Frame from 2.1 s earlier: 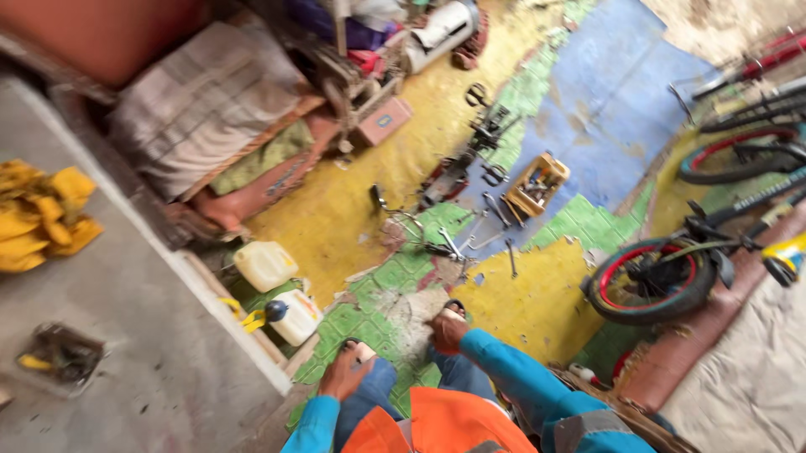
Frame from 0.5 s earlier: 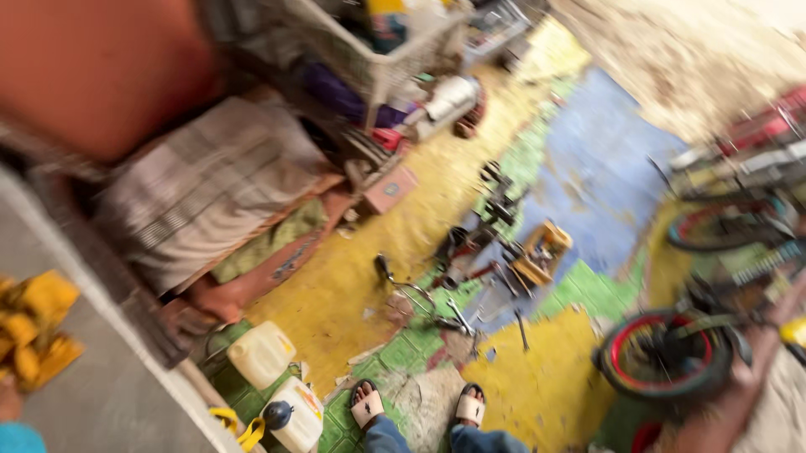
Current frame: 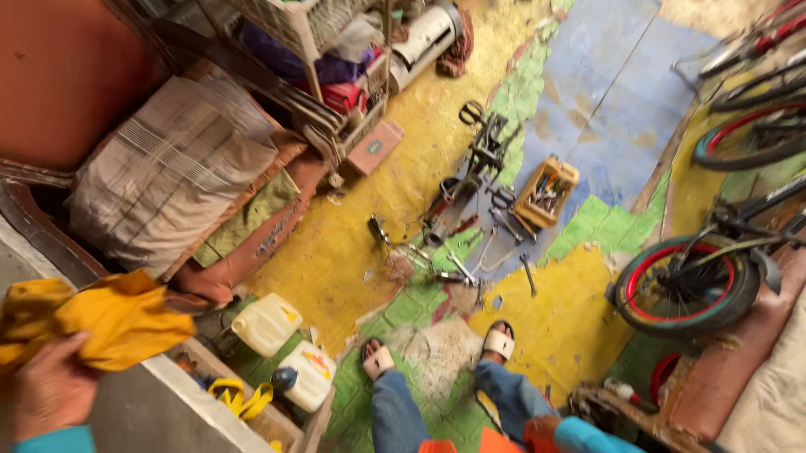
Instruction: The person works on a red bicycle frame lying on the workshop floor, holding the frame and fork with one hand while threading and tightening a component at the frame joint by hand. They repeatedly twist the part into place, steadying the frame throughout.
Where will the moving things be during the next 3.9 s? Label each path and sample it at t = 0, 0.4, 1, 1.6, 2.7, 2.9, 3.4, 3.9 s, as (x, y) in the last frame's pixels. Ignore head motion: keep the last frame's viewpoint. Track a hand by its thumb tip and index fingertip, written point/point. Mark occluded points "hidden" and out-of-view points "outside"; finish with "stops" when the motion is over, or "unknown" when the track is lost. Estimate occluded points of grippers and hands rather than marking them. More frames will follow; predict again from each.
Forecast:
yellow cloth rag: (101, 322) (248, 308) (352, 311) (347, 296) stops
left hand: (86, 328)/(90, 315) (235, 321)/(225, 318) (354, 292)/(341, 297) outside (482, 421)/(471, 419) (477, 403)/(468, 401) (445, 279)/(433, 272) (434, 259)/(424, 251)
right hand: outside/(529, 451) outside outside outside (557, 451)/(554, 450) (518, 383)/(518, 383) (476, 275)/(473, 272) (455, 230)/(450, 224)

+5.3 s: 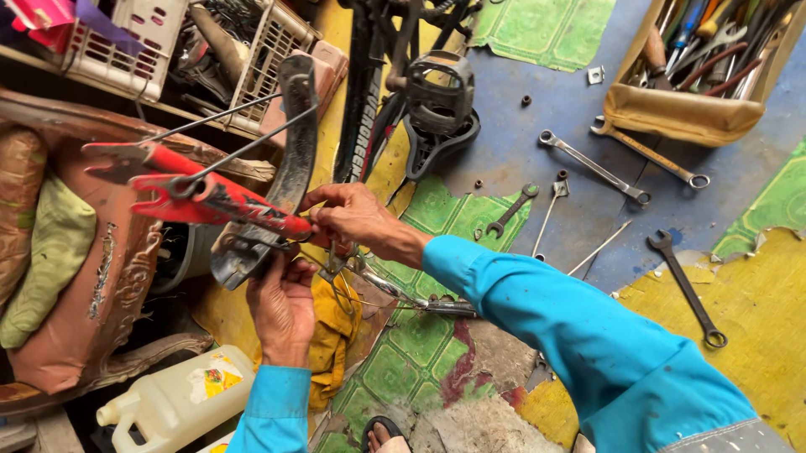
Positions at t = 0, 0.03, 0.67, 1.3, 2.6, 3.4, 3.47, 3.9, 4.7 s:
bicycle frame with red fork: (283, 221) (282, 222) (279, 225) (335, 196) (352, 182) (336, 189) (338, 189) (340, 187) (344, 187)
small metal wrench: hidden hidden hidden hidden (496, 218) (365, 210) (365, 211) (363, 211) (354, 215)
left hand: (279, 250)/(277, 240) (279, 251)/(276, 241) (277, 257)/(275, 248) (288, 274)/(294, 259) (298, 269)/(301, 244) (283, 265)/(277, 237) (284, 265)/(278, 237) (293, 260)/(285, 232) (304, 259)/(286, 226)
right hand: (314, 216)/(302, 209) (314, 217)/(301, 211) (305, 212)/(299, 215) (429, 215)/(432, 213) (491, 227)/(501, 230) (358, 205)/(367, 197) (358, 204)/(366, 197) (358, 208)/(366, 201) (355, 211)/(362, 205)

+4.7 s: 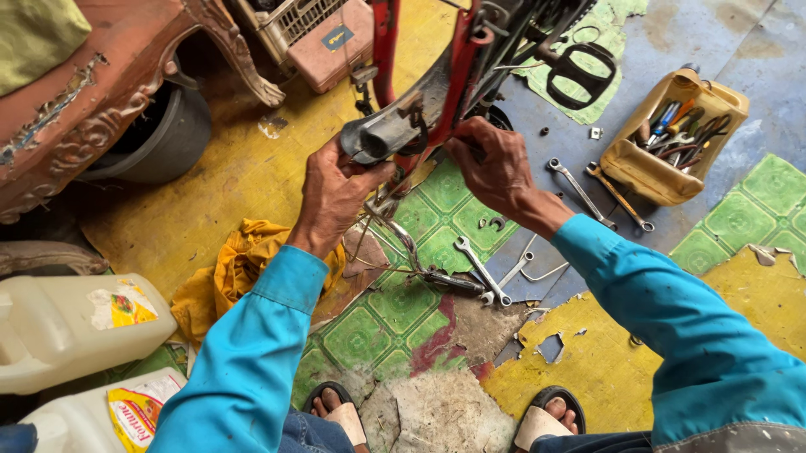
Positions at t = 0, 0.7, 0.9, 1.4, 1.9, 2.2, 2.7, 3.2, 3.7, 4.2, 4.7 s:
left hand: (393, 168)/(382, 131) (397, 168)/(384, 132) (395, 170)/(383, 135) (395, 168)/(383, 133) (395, 166)/(384, 132) (395, 164)/(384, 131) (396, 167)/(385, 133) (406, 177)/(363, 119) (435, 164)/(344, 68) (436, 127)/(370, 58) (423, 123)/(361, 64)
right hand: (450, 143)/(457, 140) (437, 160)/(445, 157) (437, 154)/(441, 147) (464, 137)/(466, 131) (456, 136)/(457, 128) (447, 140)/(453, 135) (449, 142)/(452, 139) (443, 147)/(439, 137) (446, 145)/(440, 135) (447, 149)/(443, 138) (437, 157)/(429, 141)

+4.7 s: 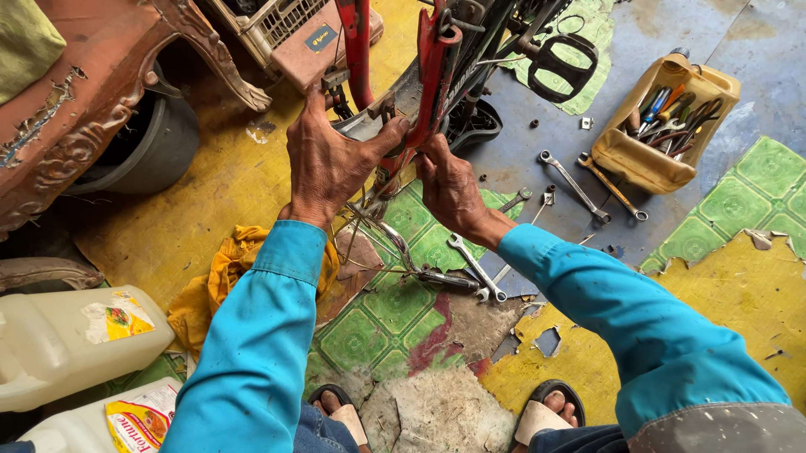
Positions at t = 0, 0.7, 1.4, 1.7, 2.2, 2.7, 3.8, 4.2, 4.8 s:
bicycle frame with red fork: (407, 121) (407, 122) (412, 110) (411, 114) (408, 119) (411, 116) (406, 120) (402, 123) (370, 135)
small metal wrench: hidden hidden hidden hidden hidden (437, 131) (430, 137) (428, 140) (404, 136)
left hand: (403, 124)/(338, 67) (405, 125)/(344, 76) (413, 133)/(348, 65) (417, 144)/(349, 53) (395, 114)/(355, 103) (396, 117)/(351, 86) (407, 121)/(339, 74) (400, 133)/(335, 89) (368, 164)/(312, 110)
right hand: (422, 156)/(413, 140) (441, 136)/(442, 134) (436, 131)/(427, 129) (433, 137)/(429, 133) (420, 152)/(413, 136) (439, 155)/(434, 154) (421, 159)/(424, 162) (430, 149)/(429, 139) (413, 153)/(417, 153)

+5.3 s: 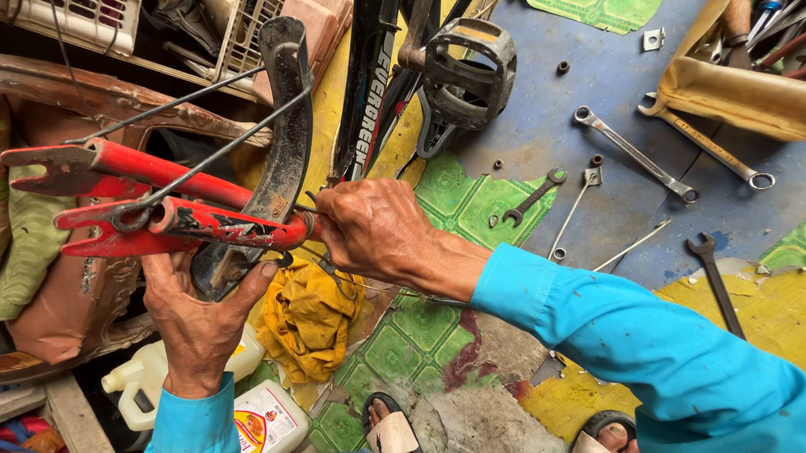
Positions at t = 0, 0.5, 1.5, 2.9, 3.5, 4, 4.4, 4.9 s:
bicycle frame with red fork: (271, 230) (275, 227) (282, 227) (290, 213) (291, 204) (306, 189) (288, 211) (298, 190)
small metal wrench: (312, 201) (306, 207) (314, 212) (333, 204) (345, 190) (362, 170) (381, 172) (364, 156)
left hand: (274, 261)/(194, 207) (282, 262)/(202, 205) (265, 257)/(201, 205) (287, 248)/(217, 207) (279, 234)/(225, 194) (282, 208)/(236, 177) (288, 212)/(194, 163) (304, 222)/(230, 193)
right hand: (322, 225)/(338, 224) (316, 216)/(331, 220) (339, 230)/(340, 219) (344, 203)/(350, 227) (345, 194)/(352, 212) (354, 178)/(363, 191) (377, 175)/(389, 185) (378, 163)/(380, 156)

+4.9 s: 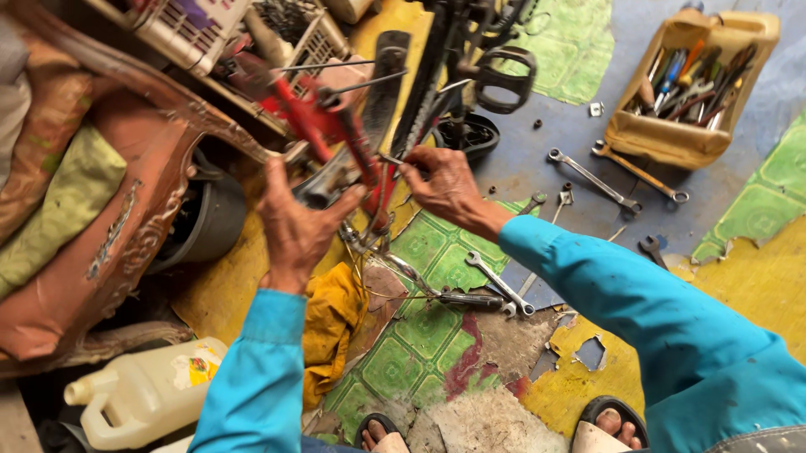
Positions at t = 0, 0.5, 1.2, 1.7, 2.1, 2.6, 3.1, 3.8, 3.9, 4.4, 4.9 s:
bicycle frame with red fork: (359, 161) (343, 173) (338, 192) (344, 183) (354, 175) (365, 171) (363, 170) (363, 169) (359, 171) (341, 186) (337, 195)
small metal wrench: (394, 161) (374, 170) (364, 182) (366, 179) (372, 176) hidden hidden (388, 164) (382, 166) (373, 175) (361, 183)
left hand: (360, 187)/(302, 159) (345, 200)/(290, 169) (334, 213)/(281, 173) (347, 211)/(293, 170) (359, 202)/(304, 168) (369, 192)/(303, 157) (358, 173)/(308, 155) (363, 192)/(307, 168) (360, 195)/(304, 172) (345, 210)/(293, 178) (341, 218)/(281, 172)
right hand: (406, 166)/(405, 164) (386, 174)/(389, 180) (377, 186)/(383, 190) (382, 176)/(379, 180) (383, 178)/(393, 183) (393, 186)/(396, 183) (392, 196)/(382, 181) (402, 167)/(401, 163) (399, 167)/(395, 164) (390, 175)/(385, 177) (380, 176)/(380, 180)

